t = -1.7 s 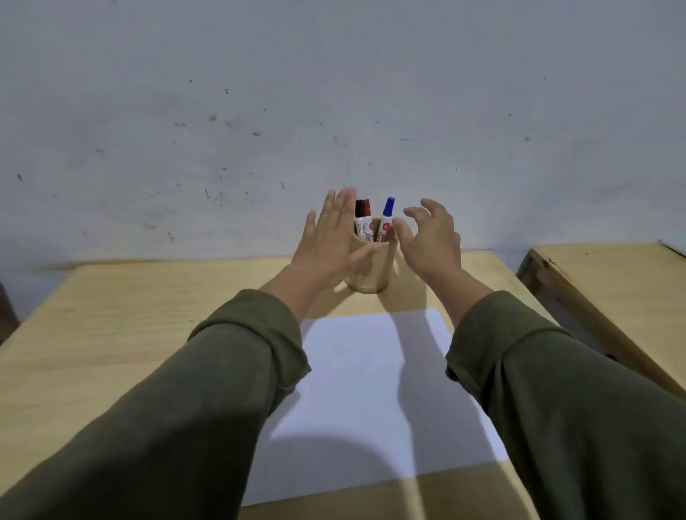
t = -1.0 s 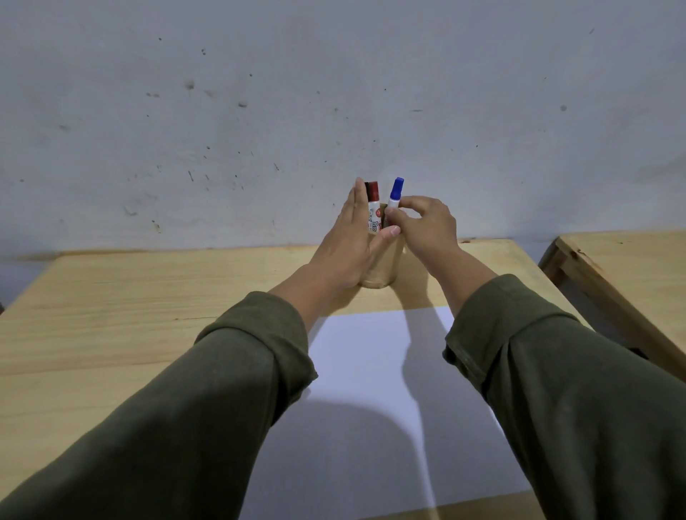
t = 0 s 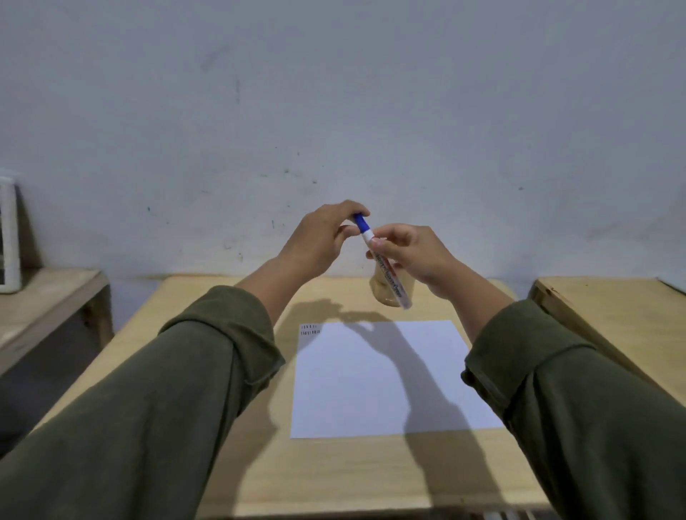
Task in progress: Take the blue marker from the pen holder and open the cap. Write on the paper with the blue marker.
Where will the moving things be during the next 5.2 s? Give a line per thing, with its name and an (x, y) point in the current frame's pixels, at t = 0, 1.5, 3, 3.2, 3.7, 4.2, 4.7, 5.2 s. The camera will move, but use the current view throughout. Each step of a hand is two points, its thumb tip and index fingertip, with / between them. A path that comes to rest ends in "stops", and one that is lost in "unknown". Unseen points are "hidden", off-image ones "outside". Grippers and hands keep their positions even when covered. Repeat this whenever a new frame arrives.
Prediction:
blue marker: (385, 266) (363, 282) (343, 313) (339, 315) (334, 316) (336, 316) (350, 315) (358, 310)
blue marker cap: (361, 222) (265, 305) (274, 327) (274, 327) (274, 327) (274, 327) (274, 327) (284, 306)
left hand: (354, 224)/(364, 213) (270, 305)/(276, 305) (302, 390)/(303, 360) (302, 389)/(303, 360) (302, 389)/(304, 360) (302, 390)/(303, 359) (273, 334)/(273, 311) (279, 310)/(286, 301)
right hand: (369, 240)/(365, 237) (350, 272)/(340, 278) (325, 315)/(321, 319) (321, 318)/(316, 325) (319, 319)/(317, 327) (320, 321)/(320, 328) (331, 313)/(331, 320) (338, 304)/(334, 310)

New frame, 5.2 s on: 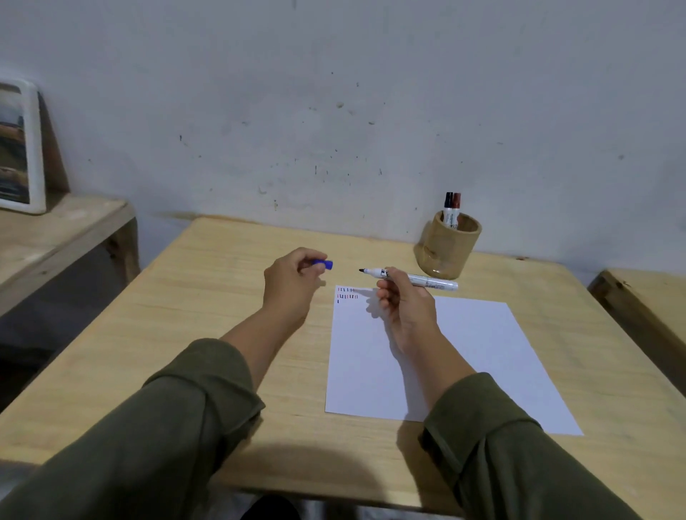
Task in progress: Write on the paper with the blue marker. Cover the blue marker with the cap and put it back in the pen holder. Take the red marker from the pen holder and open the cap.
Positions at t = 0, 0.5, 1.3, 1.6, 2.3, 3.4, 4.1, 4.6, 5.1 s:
blue marker: (411, 279) (429, 242) (428, 235) (424, 212) (482, 208) (472, 215) (471, 222) stops
blue marker cap: (324, 264) (359, 233) (372, 230) (368, 205) (490, 159) (480, 188) (478, 204) stops
red marker: (454, 218) (454, 218) (454, 218) (454, 218) (454, 218) (454, 218) (455, 218) (461, 198) (486, 175)
red marker cap: (457, 201) (457, 201) (457, 201) (457, 201) (457, 201) (457, 201) (456, 197) (467, 175) (480, 123)
left hand: (318, 267)/(326, 259) (352, 236)/(359, 229) (363, 225)/(370, 222) (360, 202)/(367, 199) (440, 180)/(431, 166) (466, 246)/(448, 214) (465, 248)/(444, 216) (467, 249)/(443, 216) (428, 176)/(418, 166)
right hand: (386, 269)/(381, 275) (400, 231)/(396, 236) (397, 224)/(392, 230) (390, 216)/(386, 240) (474, 202)/(474, 209) (462, 217)/(470, 216) (454, 198)/(454, 190) (457, 178)/(463, 178) (484, 129)/(479, 123)

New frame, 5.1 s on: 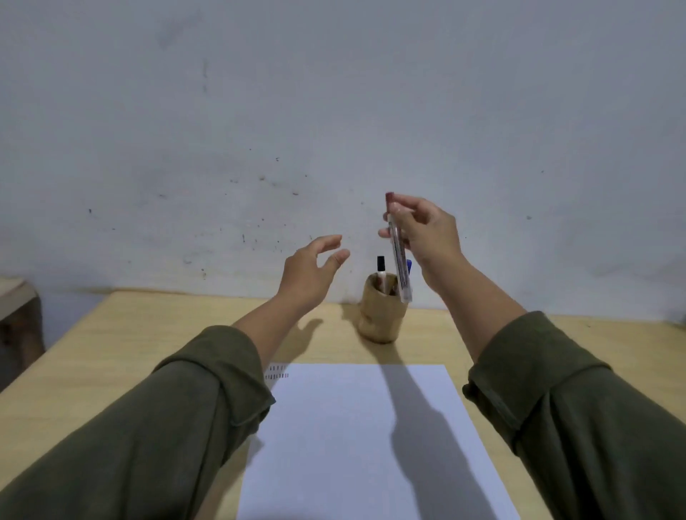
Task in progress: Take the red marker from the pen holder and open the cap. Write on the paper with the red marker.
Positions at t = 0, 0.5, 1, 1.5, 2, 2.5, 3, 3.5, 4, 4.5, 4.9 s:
red marker: (399, 251) (340, 394) (308, 363) (326, 344) (343, 368) (335, 369) (323, 368) (309, 361) (306, 362) (318, 366) (326, 362)
red marker cap: (389, 201) (306, 328) (250, 330) (251, 322) (240, 350) (232, 371) (223, 382) (223, 382) (223, 382) (223, 382) (232, 371)
left hand: (348, 248)/(341, 236) (309, 314)/(320, 309) (253, 311)/(265, 315) (242, 314)/(256, 319) (219, 370)/(219, 371) (242, 375)/(231, 374) (264, 445)/(264, 411) (265, 447)/(264, 410) (266, 447)/(263, 410) (259, 431)/(255, 402) (230, 372)/(242, 354)
right hand: (394, 206)/(390, 199) (313, 324)/(327, 322) (283, 355)/(270, 324) (301, 334)/(292, 327) (324, 352)/(316, 347) (313, 356)/(311, 359) (297, 362)/(295, 363) (286, 362)/(287, 372) (285, 363)/(284, 373) (297, 359)/(292, 373) (304, 349)/(299, 357)

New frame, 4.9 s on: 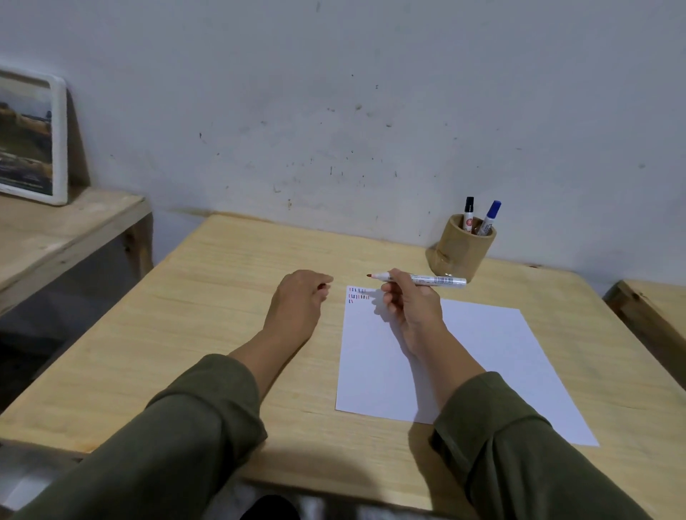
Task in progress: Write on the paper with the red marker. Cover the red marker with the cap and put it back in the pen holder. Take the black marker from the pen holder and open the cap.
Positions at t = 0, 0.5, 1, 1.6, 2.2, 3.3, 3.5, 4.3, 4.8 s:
red marker: (418, 280) (451, 255) (471, 246) (469, 246) (441, 234) (495, 217) (491, 223) hidden hidden
red marker cap: (322, 286) (376, 244) (402, 240) (407, 251) (420, 206) (505, 195) (497, 206) (481, 205) (481, 205)
black marker cap: (469, 205) (469, 205) (469, 205) (469, 205) (469, 205) (469, 205) (469, 205) (460, 204) (470, 185)
left hand: (320, 286)/(329, 274) (367, 248)/(373, 238) (393, 242)/(401, 233) (407, 249)/(411, 244) (415, 201)/(430, 197) (489, 236)/(452, 208) (486, 233)/(471, 209) (479, 232)/(469, 204) (485, 231)/(470, 208)
right hand: (390, 272)/(386, 278) (417, 244)/(412, 248) (431, 238)/(430, 242) (426, 239)/(424, 249) (439, 232)/(458, 215) (489, 210)/(491, 220) (480, 222)/(488, 227) (452, 219)/(458, 222) (461, 200)/(462, 208)

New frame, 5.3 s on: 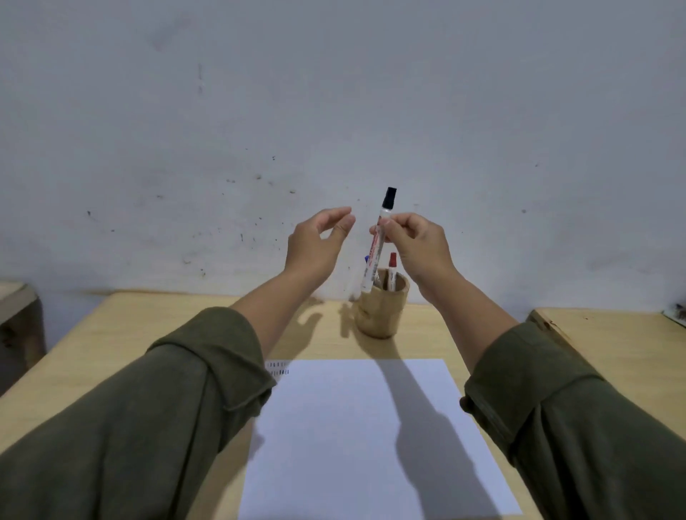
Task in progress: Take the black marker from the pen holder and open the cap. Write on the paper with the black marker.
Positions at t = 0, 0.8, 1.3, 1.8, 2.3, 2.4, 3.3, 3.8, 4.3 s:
black marker: (377, 243) (337, 319) (343, 314) (324, 340) (340, 350) (339, 352) (326, 357) (311, 356) (310, 358)
black marker cap: (389, 197) (272, 306) (275, 317) (245, 332) (221, 363) (225, 366) (230, 377) stops
left hand: (354, 216)/(353, 211) (284, 277)/(293, 283) (267, 288)/(277, 318) (241, 309)/(246, 348) (228, 368)/(228, 359) (231, 369)/(231, 362) (266, 432)/(261, 396) (267, 440)/(264, 401) (267, 441)/(264, 402)
right hand: (386, 221)/(380, 226) (307, 329)/(295, 289) (313, 294)/(304, 305) (297, 322)/(292, 327) (315, 339)/(313, 340) (315, 342)/(313, 341) (300, 354)/(299, 357) (290, 362)/(288, 372) (288, 363)/(286, 373)

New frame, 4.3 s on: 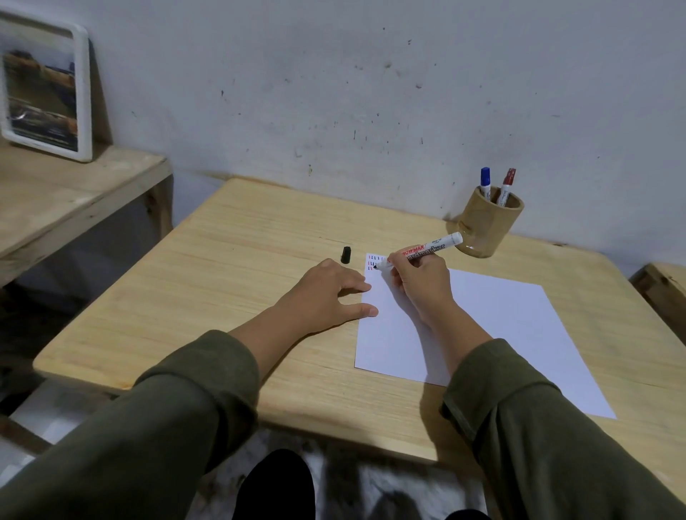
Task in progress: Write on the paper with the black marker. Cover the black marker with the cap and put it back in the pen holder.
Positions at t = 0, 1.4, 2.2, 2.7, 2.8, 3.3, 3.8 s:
black marker: (420, 251) (483, 222) (513, 189) (514, 187) (515, 188) (483, 178) (507, 172)
black marker cap: (346, 254) (389, 196) (445, 184) (448, 184) (448, 184) (436, 157) (508, 125)
left hand: (376, 311)/(371, 283) (383, 195)/(387, 191) (436, 180)/(437, 177) (439, 179)/(443, 179) (440, 181)/(444, 180) (428, 145)/(434, 140) (508, 107)/(513, 93)
right hand: (394, 255)/(389, 265) (446, 213)/(447, 214) (470, 182)/(471, 184) (469, 181)/(471, 183) (468, 181)/(470, 183) (463, 179)/(466, 215) (502, 168)/(500, 162)

